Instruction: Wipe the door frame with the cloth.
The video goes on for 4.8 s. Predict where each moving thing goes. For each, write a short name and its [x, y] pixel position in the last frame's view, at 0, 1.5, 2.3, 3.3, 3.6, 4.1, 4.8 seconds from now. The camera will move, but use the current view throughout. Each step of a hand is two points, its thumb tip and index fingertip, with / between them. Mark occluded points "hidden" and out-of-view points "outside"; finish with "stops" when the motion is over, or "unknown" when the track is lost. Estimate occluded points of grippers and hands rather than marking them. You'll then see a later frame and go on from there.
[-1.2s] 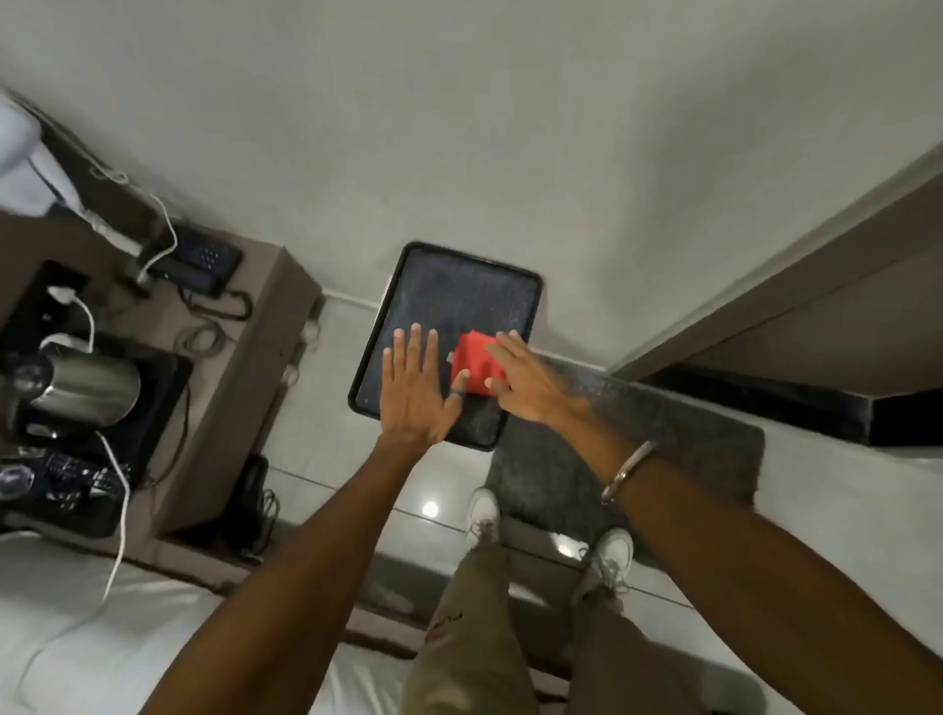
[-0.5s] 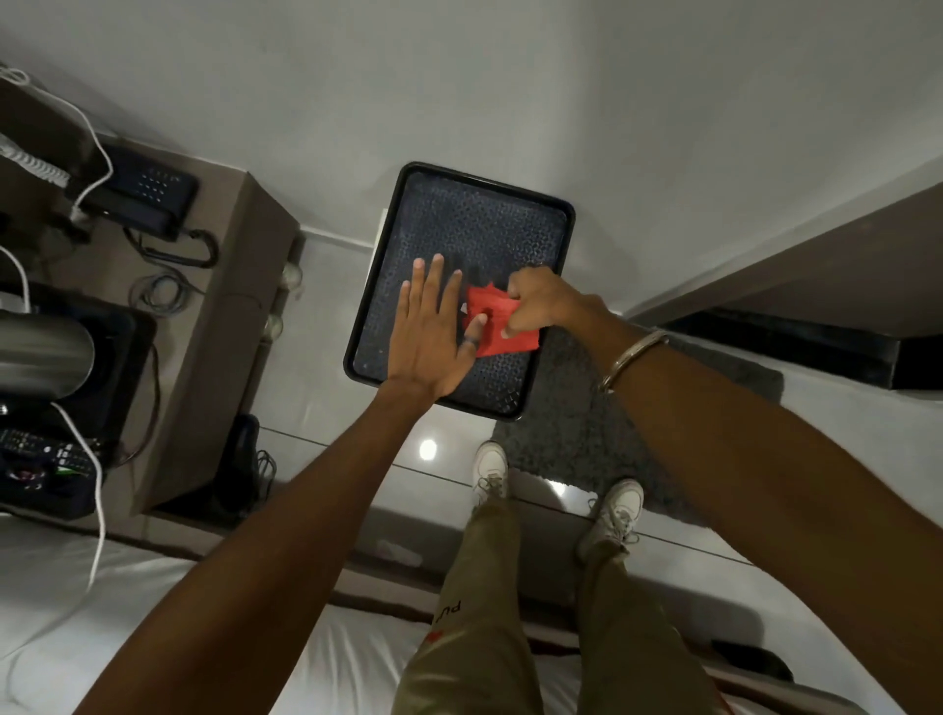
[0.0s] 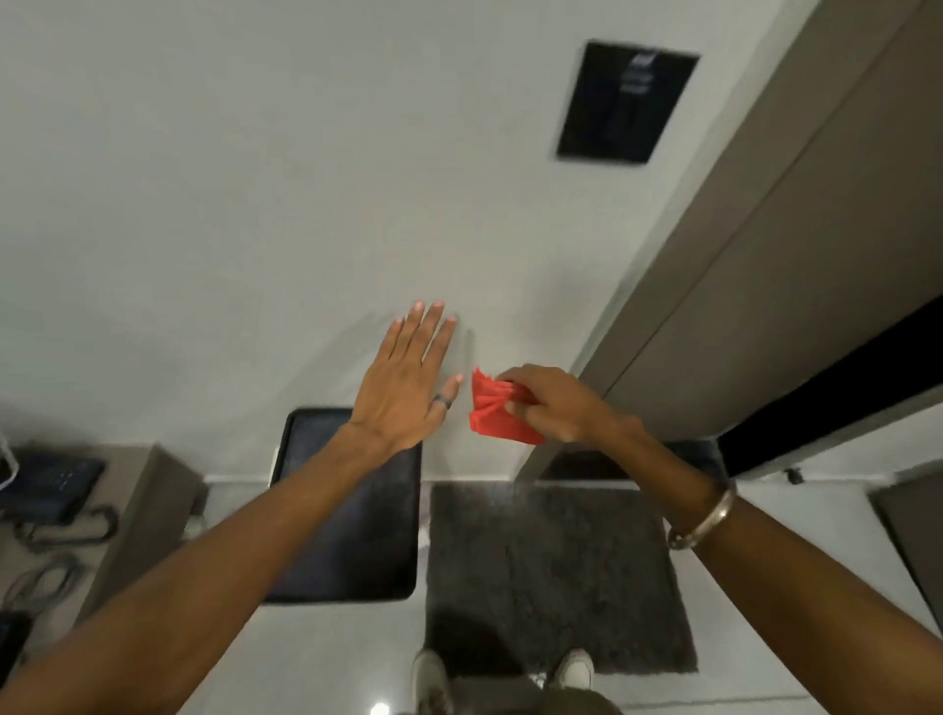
red cloth: [504, 408] [881, 14] outside hidden hidden hidden hidden
left hand: [456, 373]/[444, 316] outside outside unknown
right hand: [508, 407]/[497, 388] [806, 19]/outside outside unknown

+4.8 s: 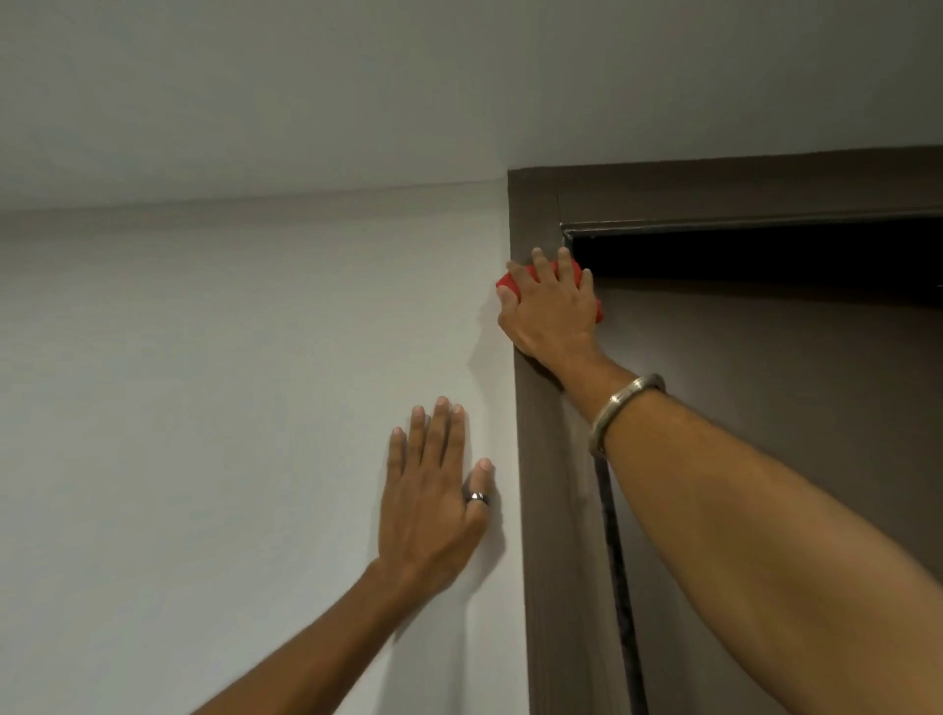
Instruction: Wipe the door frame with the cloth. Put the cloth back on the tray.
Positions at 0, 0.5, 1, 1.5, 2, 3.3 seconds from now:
red cloth: [548, 290] [556, 368] [547, 264] [570, 437] outside hidden
left hand: [479, 463]/[450, 402] [475, 467]/[449, 408] [479, 469]/[456, 416] [477, 610]/[443, 527] outside unknown
right hand: [508, 289]/[519, 261] [508, 358]/[519, 321] [505, 260]/[523, 233] [517, 448]/[540, 400] outside unknown

